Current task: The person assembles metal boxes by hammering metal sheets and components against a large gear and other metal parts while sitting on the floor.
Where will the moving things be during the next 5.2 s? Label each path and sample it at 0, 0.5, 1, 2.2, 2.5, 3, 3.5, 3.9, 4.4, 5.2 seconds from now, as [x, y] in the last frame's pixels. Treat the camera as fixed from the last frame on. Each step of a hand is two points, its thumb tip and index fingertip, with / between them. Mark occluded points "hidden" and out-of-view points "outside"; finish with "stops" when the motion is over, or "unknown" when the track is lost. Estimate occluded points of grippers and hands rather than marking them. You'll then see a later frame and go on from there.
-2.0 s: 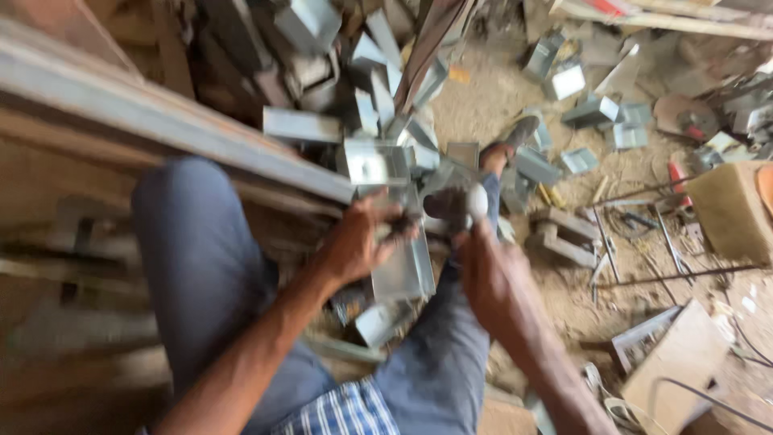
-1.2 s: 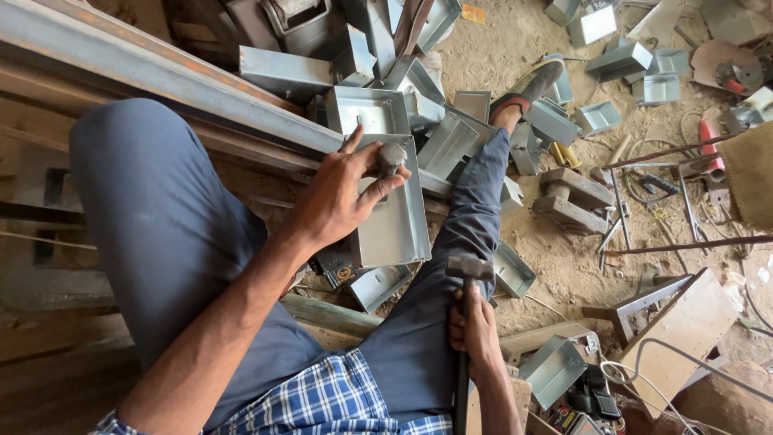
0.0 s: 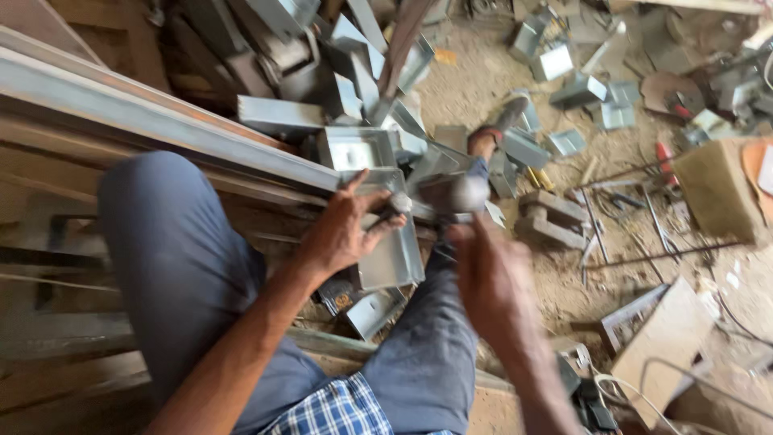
hammer with dark handle: [463, 217] [491, 191] [490, 290] [454, 307] [455, 306] [453, 304] [454, 304] [482, 278] [470, 217] [500, 278]
steel chisel with round head: [393, 209] [391, 197] [376, 189] [380, 195] [385, 197] [394, 208] [397, 210] [398, 214] [398, 220] [388, 198]
left hand: [409, 230]/[400, 201] [402, 211]/[393, 186] [396, 201]/[391, 200] [398, 202]/[393, 198] [403, 208]/[394, 201] [408, 223]/[393, 209] [412, 224]/[397, 209] [416, 227]/[400, 204] [412, 235]/[401, 208] [398, 210]/[393, 207]
right hand: [470, 239]/[469, 245] [492, 230]/[498, 229] [496, 290]/[475, 307] [458, 284]/[444, 301] [458, 283]/[443, 299] [460, 283]/[444, 300] [458, 284]/[443, 302] [483, 277]/[467, 298] [465, 242]/[465, 238] [499, 288]/[482, 299]

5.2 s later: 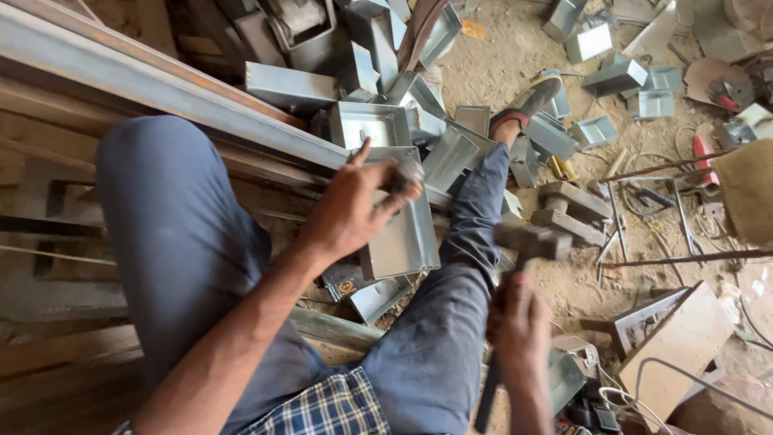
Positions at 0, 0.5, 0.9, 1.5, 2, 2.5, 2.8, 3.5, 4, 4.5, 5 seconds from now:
hammer with dark handle: [519, 272] [474, 303] [474, 299] [471, 295] [471, 297] [470, 295] [472, 296] [472, 299] [473, 299] [473, 299] [496, 222]
steel chisel with round head: [403, 178] [405, 180] [413, 197] [408, 186] [408, 192] [410, 193] [406, 187] [406, 177] [409, 185] [412, 193] [411, 195]
left hand: [414, 191]/[408, 188] [423, 195]/[414, 188] [426, 215]/[413, 195] [425, 201]/[412, 185] [425, 208]/[413, 189] [425, 209]/[412, 189] [422, 205]/[404, 179] [423, 193]/[408, 184] [429, 202]/[413, 181] [428, 208]/[414, 191] [428, 214]/[411, 192]
right hand: [517, 282]/[497, 293] [479, 293]/[464, 311] [478, 287]/[464, 307] [474, 286]/[459, 302] [476, 284]/[460, 304] [475, 284]/[460, 302] [476, 284]/[461, 302] [476, 286]/[461, 304] [478, 285]/[463, 305] [482, 286]/[464, 302] [498, 239]/[485, 253]

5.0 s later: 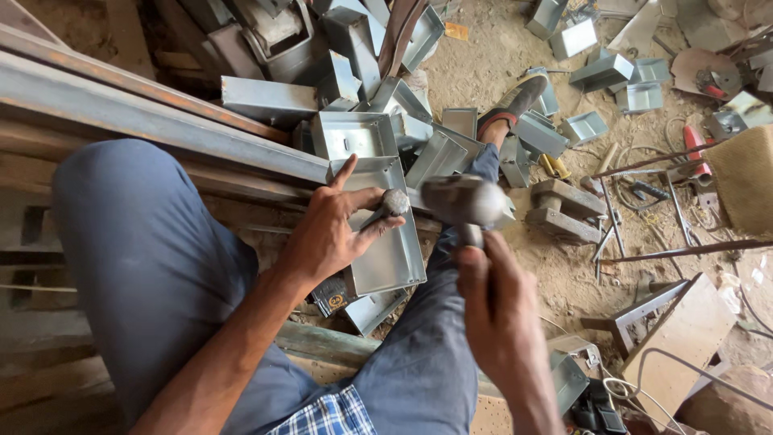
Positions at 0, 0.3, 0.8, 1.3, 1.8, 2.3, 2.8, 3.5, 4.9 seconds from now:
hammer with dark handle: [471, 232] [583, 300] [512, 274] [478, 236] [636, 253] [481, 306] [458, 306] [453, 301] [455, 300]
left hand: [405, 226]/[388, 205] [397, 224]/[388, 206] [400, 222]/[390, 203] [404, 227]/[393, 205] [401, 232]/[393, 206] [402, 225]/[392, 202] [405, 238]/[403, 197] [408, 233]/[411, 204] [400, 228]/[394, 167]
right hand: [473, 249]/[463, 263] [515, 234]/[497, 244] [510, 288]/[490, 313] [474, 258]/[466, 255] [652, 249]/[596, 258] [483, 312]/[465, 329] [461, 303]/[447, 320] stops

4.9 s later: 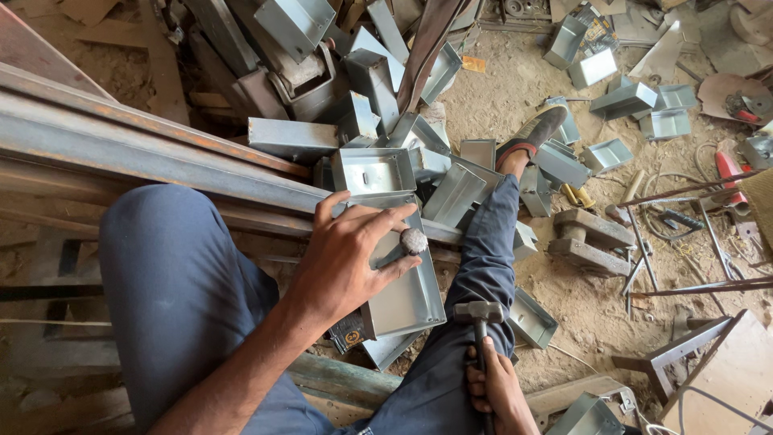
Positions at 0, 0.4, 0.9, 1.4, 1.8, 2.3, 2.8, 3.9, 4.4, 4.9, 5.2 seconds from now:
hammer with dark handle: [481, 338] [480, 339] [482, 352] [483, 352] [482, 346] [478, 339] [480, 339] [491, 324] [453, 273] [491, 313] [471, 321]
steel chisel with round head: [403, 245] [404, 246] [404, 246] [404, 246] [404, 246] [402, 265] [402, 252] [404, 249] [396, 248] [403, 242] [406, 242]
left hand: [418, 270]/[411, 207] [421, 269]/[392, 183] [412, 266]/[387, 196] [409, 265]/[386, 203] [432, 265]/[411, 193] [419, 280]/[417, 257] [422, 271]/[413, 242] [424, 265]/[409, 236] [413, 263]/[400, 242] [428, 264]/[413, 224] [423, 252]/[421, 209]
right hand: [487, 338]/[470, 356] [487, 335]/[470, 355] [484, 339]/[467, 357] [489, 337]/[471, 357] [489, 334]/[470, 355] [482, 332]/[467, 350] [484, 334]/[469, 352] [493, 326]/[477, 343] [452, 302]/[458, 294] [493, 323]/[479, 345] [465, 304]/[458, 323]

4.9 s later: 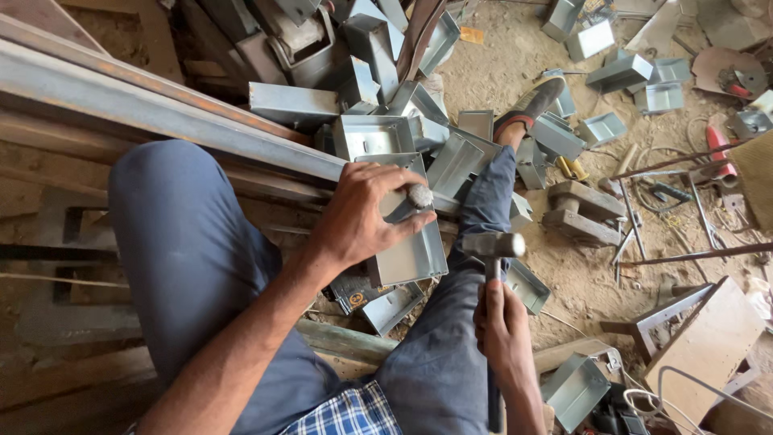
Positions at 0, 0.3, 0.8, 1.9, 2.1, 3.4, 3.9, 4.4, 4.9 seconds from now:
hammer with dark handle: [493, 275] [471, 288] [464, 276] [464, 279] [462, 278] [463, 283] [456, 269] [465, 269] [468, 271]
steel chisel with round head: [412, 201] [414, 199] [414, 195] [417, 203] [416, 203] [331, 154] [351, 172] [298, 91] [260, 32]
rectangular sheet metal box: [401, 225] [401, 225] [401, 225] [401, 225] [401, 225] [401, 225] [390, 217] [339, 71] [316, 85]
left hand: [436, 221]/[421, 184] [431, 210]/[430, 167] [429, 208]/[426, 173] [430, 216]/[429, 182] [429, 217]/[429, 181] [380, 168]/[355, 135] [365, 183]/[351, 142] [320, 32]/outside [294, 61]/[291, 15]
right hand: [495, 284]/[481, 306] [466, 271]/[459, 290] [461, 264]/[452, 281] [458, 266]/[450, 282] [458, 266]/[450, 281] [459, 267]/[451, 282] [455, 266]/[446, 280] [465, 265]/[455, 277] [466, 262]/[457, 277]

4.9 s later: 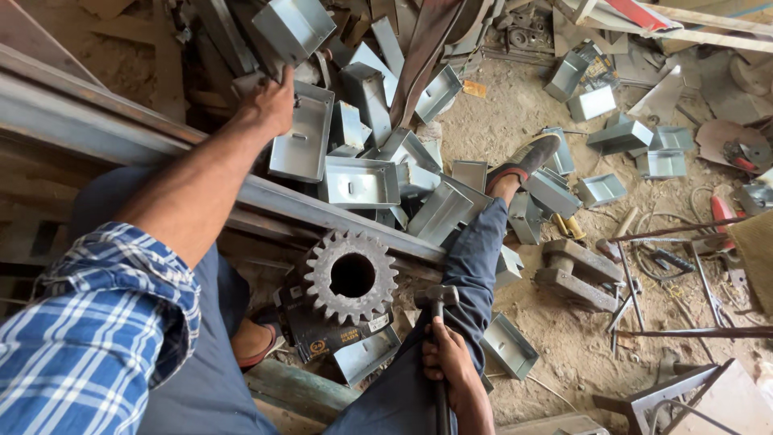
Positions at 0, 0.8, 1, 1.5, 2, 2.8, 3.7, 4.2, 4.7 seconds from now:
hammer with dark handle: [437, 326] [431, 336] [428, 335] [426, 332] [431, 331] outside outside outside hidden
steel chisel with round head: [250, 85] [346, 243] [355, 244] [357, 242] [354, 231] [346, 240] [338, 238] [343, 240] [359, 230]
left hand: [281, 110]/[281, 70] [352, 251]/[337, 242] [358, 256]/[347, 240] [359, 257]/[348, 244] [350, 257]/[336, 227] [352, 261]/[335, 233] [346, 256]/[330, 230] [346, 260]/[333, 238] [349, 256]/[338, 234]
right hand: [436, 317]/[427, 332] [431, 318]/[422, 332] [429, 318]/[420, 333] [427, 316]/[419, 331] [436, 312]/[423, 330] outside outside [414, 284]/[418, 269] [404, 257]/[385, 254]

